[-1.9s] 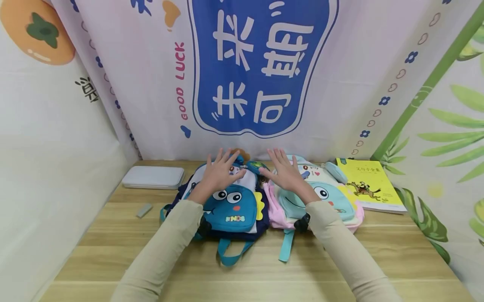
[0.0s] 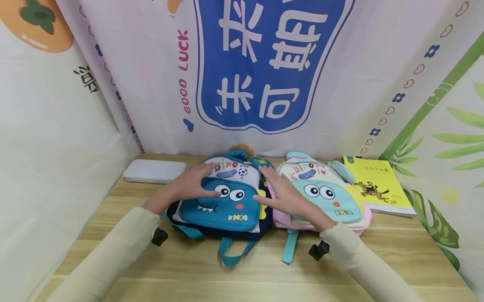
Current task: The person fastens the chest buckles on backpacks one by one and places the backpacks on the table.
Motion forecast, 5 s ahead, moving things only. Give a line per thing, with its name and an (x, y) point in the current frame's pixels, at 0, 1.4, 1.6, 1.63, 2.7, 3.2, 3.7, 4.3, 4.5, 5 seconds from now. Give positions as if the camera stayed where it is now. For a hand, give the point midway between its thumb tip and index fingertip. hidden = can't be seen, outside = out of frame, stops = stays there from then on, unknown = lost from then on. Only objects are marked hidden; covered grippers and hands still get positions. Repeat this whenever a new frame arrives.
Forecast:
navy and teal dinosaur backpack: (225, 197) (225, 197) (225, 197) (225, 197) (224, 195) (223, 194) (225, 190) (235, 188) (240, 184) (247, 181)
left hand: (213, 178) (195, 196) stops
right hand: (250, 180) (260, 212) (259, 213) (259, 213) (259, 202) (256, 197) (257, 190) (266, 176) (267, 170) (262, 158)

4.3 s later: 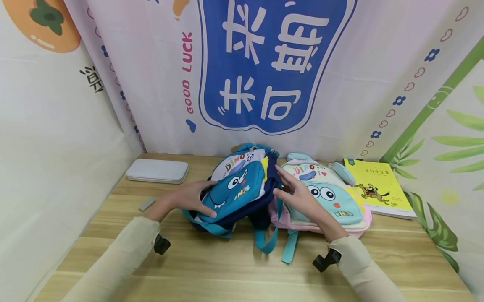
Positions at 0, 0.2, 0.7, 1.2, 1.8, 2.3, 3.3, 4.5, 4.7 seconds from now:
navy and teal dinosaur backpack: (237, 187) (242, 184) (248, 180) (251, 177) (242, 175) (237, 175) (229, 175) (226, 174) (224, 175)
left hand: (210, 196) (214, 195) (223, 193) (231, 192) (221, 193) (210, 176) (212, 152) unknown
right hand: (267, 176) (269, 170) (263, 158) (256, 145) (229, 146) (223, 150) (219, 154) (247, 190) (244, 194)

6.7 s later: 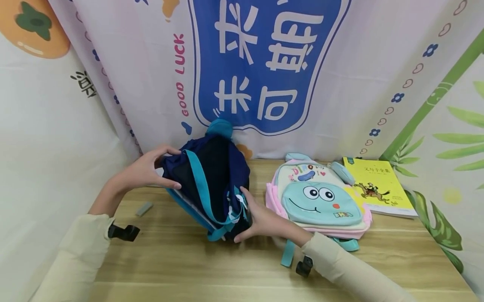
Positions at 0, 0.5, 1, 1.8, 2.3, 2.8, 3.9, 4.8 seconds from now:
navy and teal dinosaur backpack: (209, 185) (208, 189) (210, 191) (216, 193) (219, 196) stops
left hand: (175, 169) (170, 176) (169, 182) (170, 193) (173, 206) (175, 213) (229, 183) (226, 203)
right hand: (231, 209) (232, 209) (234, 209) (238, 209) (239, 211) (243, 212) unknown

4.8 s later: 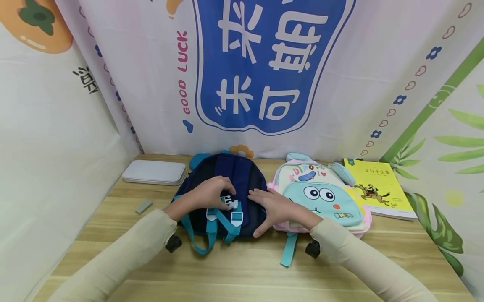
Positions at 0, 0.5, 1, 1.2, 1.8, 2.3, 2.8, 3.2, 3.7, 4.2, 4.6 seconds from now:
left hand: (226, 202) (218, 202) (217, 201) (214, 199) (205, 189) (203, 189) (202, 187) (201, 185) (202, 186) (203, 189) (209, 192)

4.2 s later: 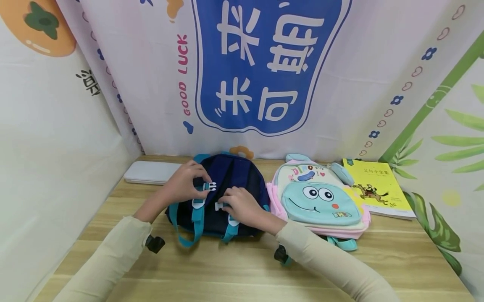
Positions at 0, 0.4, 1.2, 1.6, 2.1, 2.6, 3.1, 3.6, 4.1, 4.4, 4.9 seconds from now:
left hand: (203, 189) (209, 192) (214, 195) (213, 196) (214, 196) (215, 195) stops
right hand: (214, 205) (220, 203) (226, 199) stops

